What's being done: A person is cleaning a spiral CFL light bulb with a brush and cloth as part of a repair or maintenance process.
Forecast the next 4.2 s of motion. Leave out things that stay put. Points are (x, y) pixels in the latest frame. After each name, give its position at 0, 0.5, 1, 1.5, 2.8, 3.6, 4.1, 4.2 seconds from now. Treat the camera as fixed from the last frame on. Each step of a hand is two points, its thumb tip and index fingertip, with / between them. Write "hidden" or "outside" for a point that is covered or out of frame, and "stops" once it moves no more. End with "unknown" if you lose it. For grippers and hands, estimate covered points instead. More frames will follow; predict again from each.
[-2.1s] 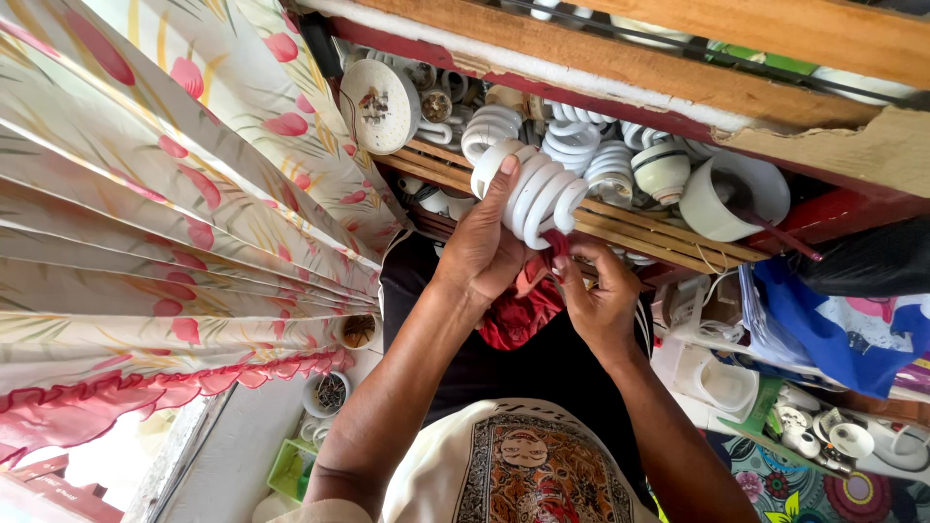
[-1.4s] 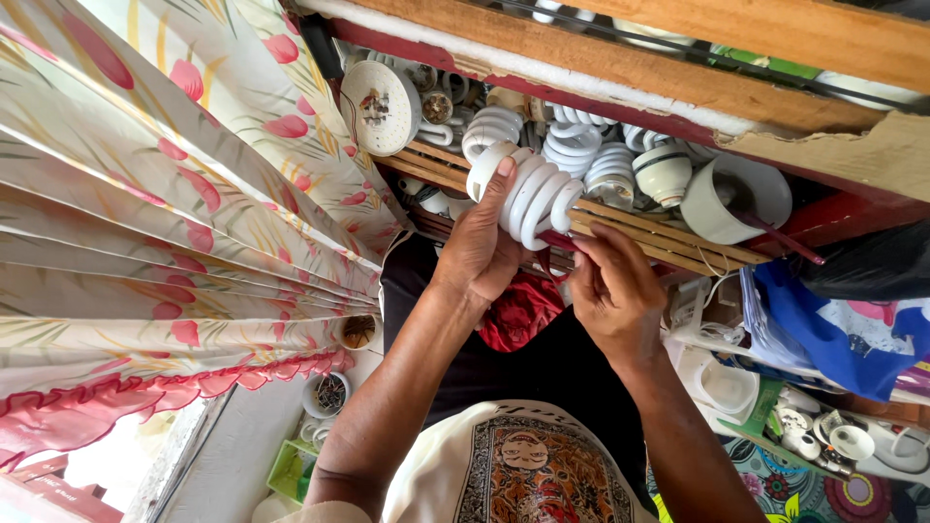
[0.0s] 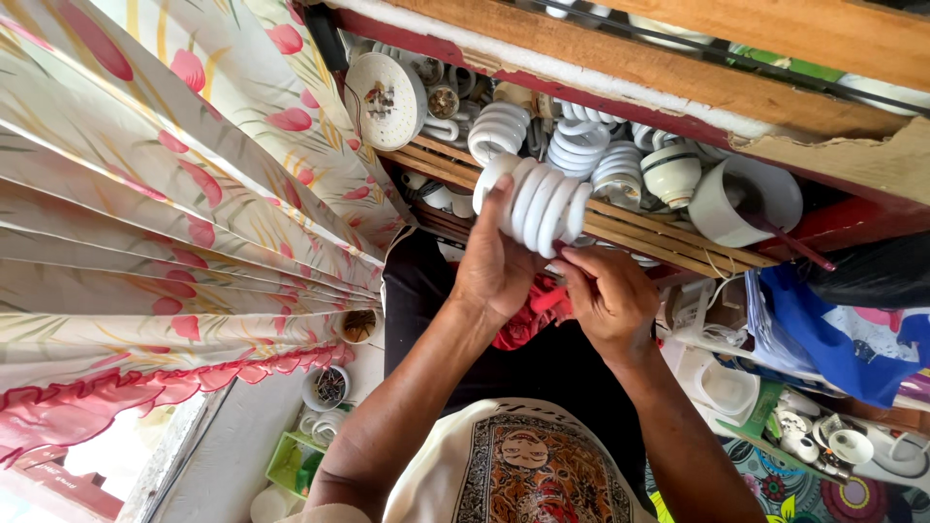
white spiral CFL bulb: (533, 202) (529, 201) (518, 203) (521, 224) (520, 240) (535, 248) (534, 251) (543, 263)
left hand: (505, 175)/(534, 181) (534, 171)/(511, 174) (549, 190)/(487, 189) (543, 228)/(501, 185) (525, 236)/(505, 195) (540, 238)/(527, 200) (554, 257)/(531, 216) (561, 275)/(537, 221)
right hand: (553, 255)/(560, 245) (547, 254)/(554, 247) (566, 235)/(566, 233) (578, 228)/(576, 226) (570, 243)/(570, 239) (582, 251)/(582, 247) (563, 263)/(563, 263) (584, 228)/(577, 231)

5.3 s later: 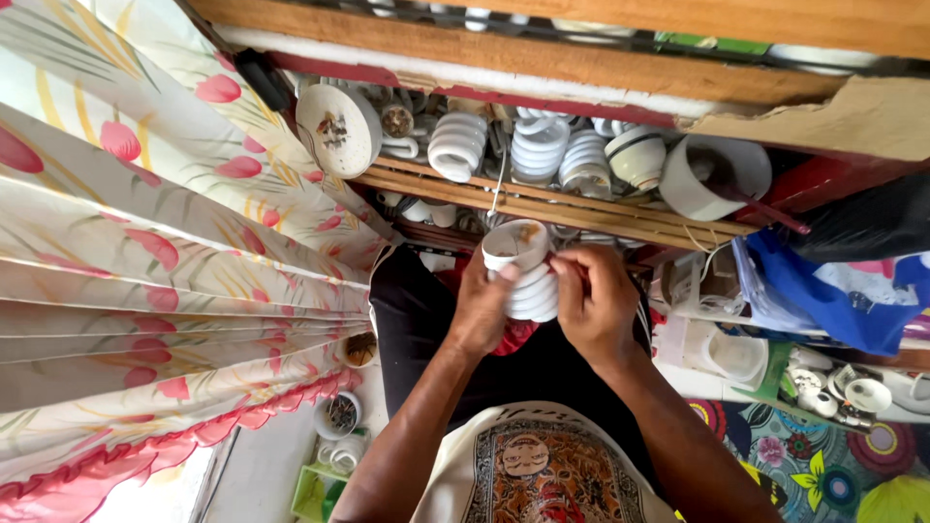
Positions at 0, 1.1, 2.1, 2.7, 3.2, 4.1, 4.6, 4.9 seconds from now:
red cloth strip: hidden hidden hidden (504, 308) (515, 290) (537, 256) (516, 288) (515, 294)
left hand: (521, 260)/(512, 229) (542, 268)/(523, 239) (538, 253)/(509, 222) (498, 288)/(500, 226) (505, 308)/(508, 210) (520, 287)/(495, 211) (502, 279)/(502, 208) (494, 282)/(523, 218)
right hand: (561, 252)/(558, 250) (568, 251)/(566, 249) (553, 249)/(555, 248) (507, 316)/(507, 311) (527, 310)/(529, 302) (547, 259)/(548, 255) (514, 301)/(515, 295) (512, 300)/(514, 297)

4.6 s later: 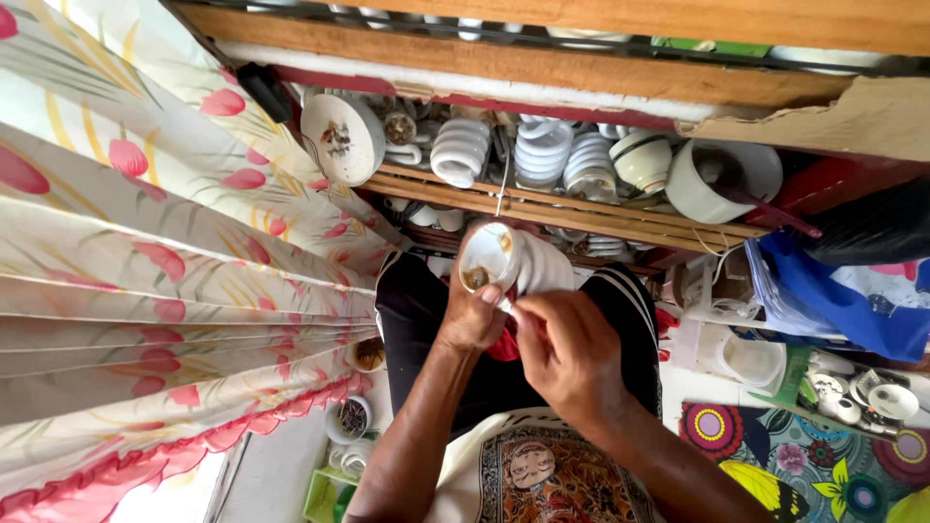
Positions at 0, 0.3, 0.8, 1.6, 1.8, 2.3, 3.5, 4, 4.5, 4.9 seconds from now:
white spiral CFL bulb: (516, 266) (523, 271) (518, 252) (531, 257) (552, 256) (569, 265) (672, 239) (670, 231) (679, 230) (651, 242)
red cloth strip: (511, 296) (509, 302) hidden hidden hidden (618, 312) (686, 379) stops
pink toothbrush: (773, 212) (773, 212) (773, 212) (773, 212) (773, 212) (773, 212) hidden hidden (783, 184) (756, 214)
left hand: (500, 286)/(502, 214) (493, 289)/(523, 223) (512, 268)/(494, 210) (539, 255)/(524, 214) (570, 245)/(544, 225) (582, 240)/(560, 234) (677, 186)/(665, 196) (672, 182)/(658, 196) (683, 175)/(676, 198) (639, 192)/(641, 204)
right hand: (512, 308)/(513, 302) (510, 307)/(511, 304) (525, 298)/(524, 296) (567, 258)/(569, 256) (571, 280)/(573, 278) (645, 309)/(642, 298) (773, 199)/(761, 195) (762, 201)/(751, 201) (797, 225)/(791, 207) (761, 268)/(767, 241)

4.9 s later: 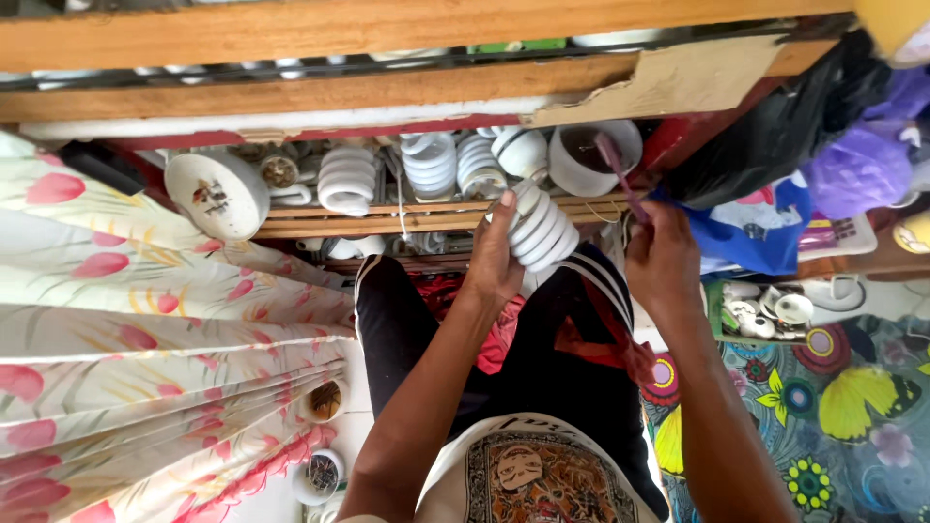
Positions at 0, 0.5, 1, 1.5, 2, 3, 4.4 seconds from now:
white spiral CFL bulb: (539, 228) (477, 256) (458, 277) (445, 280) (448, 288) (436, 312) (429, 325)
pink toothbrush: (623, 180) (484, 280) (472, 290) (473, 268) (470, 273) (438, 331) (471, 307)
left hand: (515, 185)/(523, 194) (449, 226)/(451, 228) (422, 251)/(430, 252) (415, 249)/(426, 268) (422, 262)/(427, 269) (397, 296)/(430, 279) (403, 304)/(418, 338)
right hand: (643, 227)/(642, 202) (526, 306)/(502, 288) (502, 312)/(484, 299) (502, 286)/(483, 269) (505, 296)/(488, 282) (484, 338)/(462, 332) (502, 322)/(496, 319)

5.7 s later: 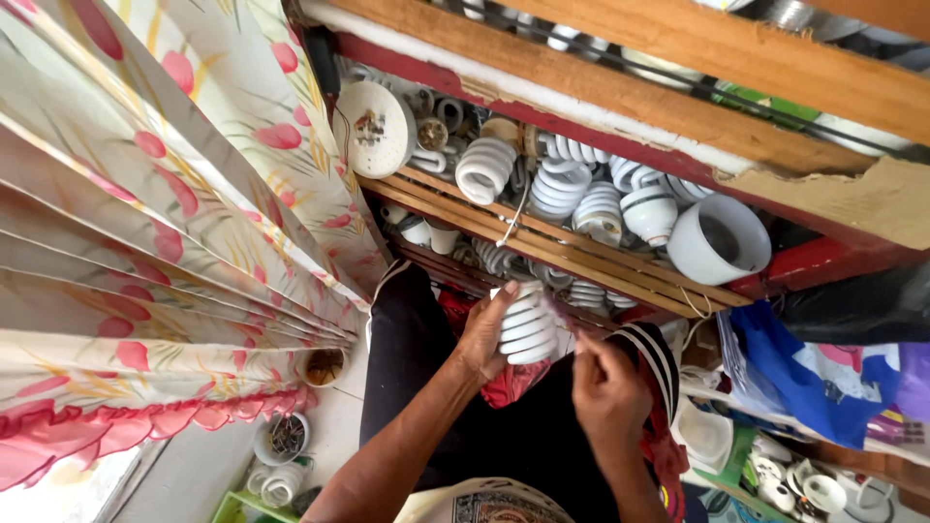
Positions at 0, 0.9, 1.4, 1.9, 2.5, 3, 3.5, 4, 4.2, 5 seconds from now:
white spiral CFL bulb: (526, 323) (513, 314) (512, 305) (513, 300) (517, 299) (526, 302) (522, 301) (521, 305) (519, 310) (517, 318)
pink toothbrush: (565, 321) (528, 340) (508, 350) (556, 312) (531, 322) (555, 313) (545, 316) (538, 318) stops
left hand: (515, 287)/(519, 300) (501, 277)/(507, 294) (495, 252)/(505, 277) (500, 248)/(500, 274) (507, 249)/(506, 273) (511, 256)/(514, 279) (516, 249)/(516, 280) (514, 253)/(511, 286) (508, 255)/(504, 289) (514, 277)/(501, 311)
right hand: (585, 349)/(582, 338) (549, 349)/(542, 355) (531, 368)/(524, 364) (576, 339)/(572, 337) (556, 347)/(550, 338) (576, 318)/(567, 323) (563, 337)/(552, 342) (555, 340)/(552, 334) stops

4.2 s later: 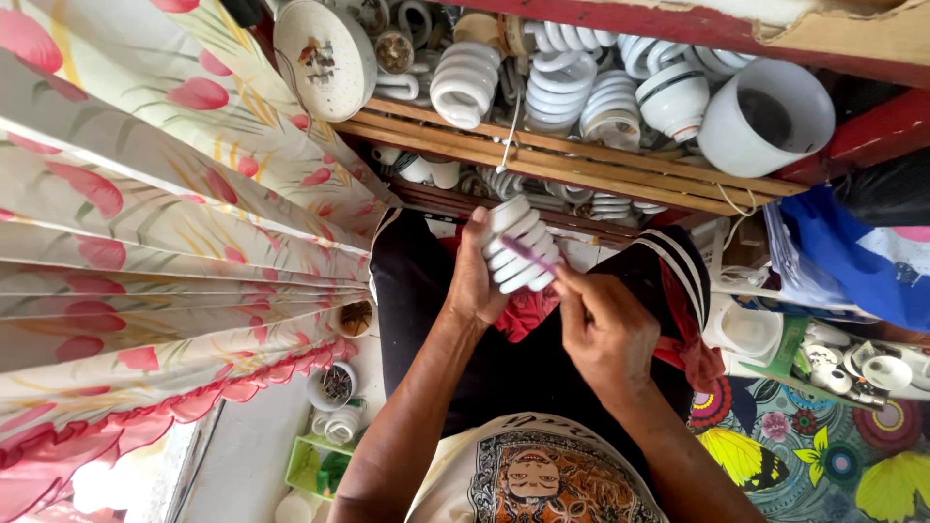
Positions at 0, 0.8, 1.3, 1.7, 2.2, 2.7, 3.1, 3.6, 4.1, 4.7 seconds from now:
white spiral CFL bulb: (519, 247) (518, 256) (517, 265) (517, 266) (518, 280) (525, 266) (524, 261) (515, 248) (509, 230) (503, 216)
pink toothbrush: (535, 259) (540, 258) (562, 254) (566, 252) (578, 264) (572, 250) (552, 269) (562, 253) (564, 249) (578, 216)
left hand: (497, 186)/(499, 226) (507, 211)/(500, 252) (474, 221)/(476, 262) (484, 217)/(486, 257) (501, 228)/(485, 267) (502, 234)/(525, 244) (515, 225)/(531, 205) (500, 183)/(491, 234) (475, 174)/(508, 189) (461, 180)/(495, 184)
right hand: (559, 280)/(555, 268) (564, 274)/(559, 264) (581, 281)/(577, 272) (591, 278)/(585, 267) (601, 280)/(597, 270) (593, 270)/(588, 260) (577, 289)/(573, 280) (587, 272)/(577, 266) (592, 275)/(585, 275) (610, 251)/(601, 235)

